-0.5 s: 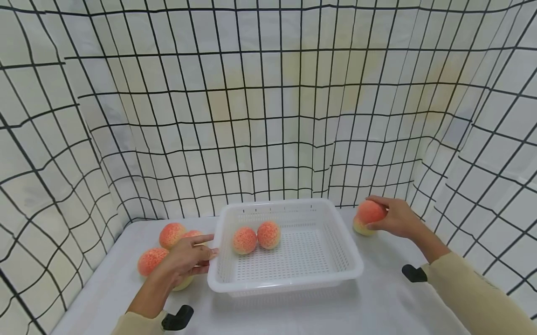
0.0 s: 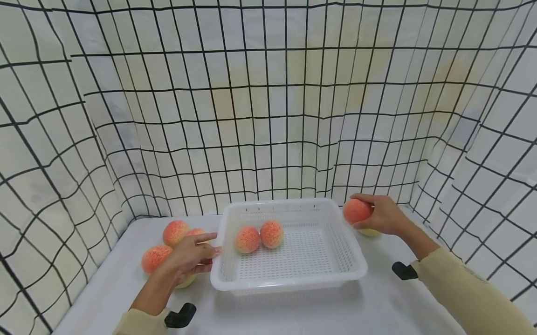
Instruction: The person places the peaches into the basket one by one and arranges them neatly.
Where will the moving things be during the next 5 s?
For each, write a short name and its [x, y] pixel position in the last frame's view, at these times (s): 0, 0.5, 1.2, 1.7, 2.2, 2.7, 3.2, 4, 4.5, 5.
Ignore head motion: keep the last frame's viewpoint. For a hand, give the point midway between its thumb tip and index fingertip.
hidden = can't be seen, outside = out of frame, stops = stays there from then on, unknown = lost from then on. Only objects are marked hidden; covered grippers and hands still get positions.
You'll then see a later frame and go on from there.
red-orange peach: [356, 211] [340, 211] [324, 210] [311, 211] [306, 213] [302, 216] [298, 218] [295, 222] [294, 225] [294, 228]
right hand: [340, 212] [324, 211] [308, 212] [296, 214] [290, 218] [286, 219] [283, 221] [280, 226] stops

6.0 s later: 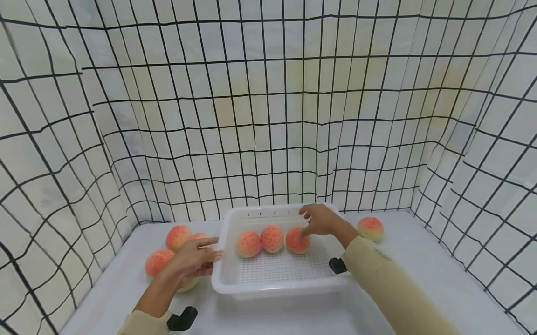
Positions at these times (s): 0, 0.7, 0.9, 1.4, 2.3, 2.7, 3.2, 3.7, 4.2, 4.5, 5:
red and yellow peach: [370, 229] [370, 229] [370, 229] [370, 229] [368, 229] [367, 229] [368, 230] [373, 228] [368, 224] [364, 222] [356, 220]
right hand: [288, 224] [332, 201] [344, 204] [361, 215] [356, 225] [356, 226] [357, 226] [361, 225] [355, 222] [351, 219] [342, 218]

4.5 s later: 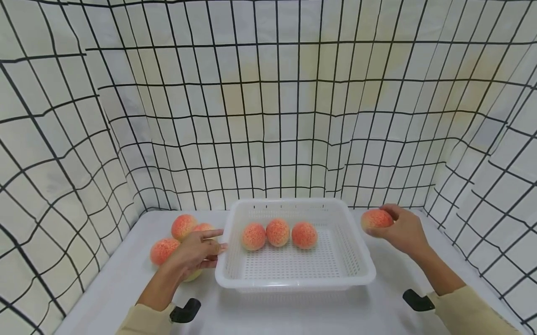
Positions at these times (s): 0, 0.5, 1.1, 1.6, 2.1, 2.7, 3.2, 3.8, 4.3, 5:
red and yellow peach: [376, 221] [368, 220] [351, 221] [340, 228] [335, 233] [330, 238] [328, 242] [325, 246] stops
right hand: [361, 218] [353, 216] [336, 219] [324, 227] [320, 232] [315, 238] [313, 243] [311, 249] [311, 250] [310, 233]

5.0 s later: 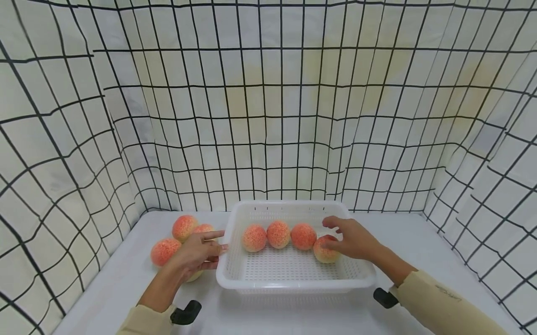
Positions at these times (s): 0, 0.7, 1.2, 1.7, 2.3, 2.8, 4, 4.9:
speckled orange peach: [165, 253] [165, 253] [165, 253] [165, 253] [167, 253] [167, 253] [160, 244] [174, 241]
left hand: [217, 240] [217, 240] [203, 239] [160, 237] [157, 242] [157, 244] [152, 235] [167, 232]
right hand: [311, 235] [341, 223] [351, 235] [350, 240] stops

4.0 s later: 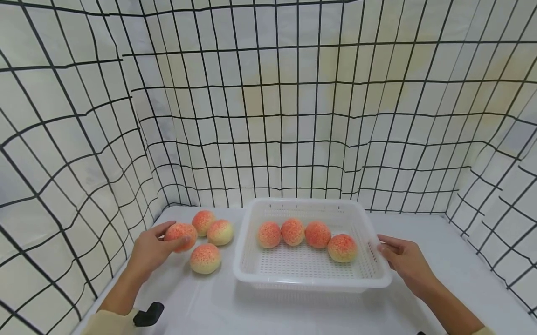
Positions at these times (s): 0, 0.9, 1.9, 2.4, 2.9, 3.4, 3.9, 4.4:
speckled orange peach: [180, 236] [193, 234] [216, 233] [227, 233] [241, 231] [254, 231] [269, 234] [288, 236]
left hand: [173, 227] [186, 225] [212, 224] [222, 225] [237, 224] [249, 224] [264, 226] [282, 231]

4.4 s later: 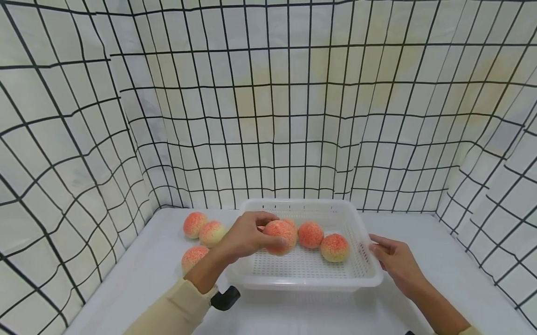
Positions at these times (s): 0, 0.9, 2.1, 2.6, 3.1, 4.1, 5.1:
speckled orange peach: [279, 237] [308, 249] [333, 266] stops
left hand: [274, 232] [303, 245] [326, 265] [323, 267] [314, 258] [220, 224] [191, 253]

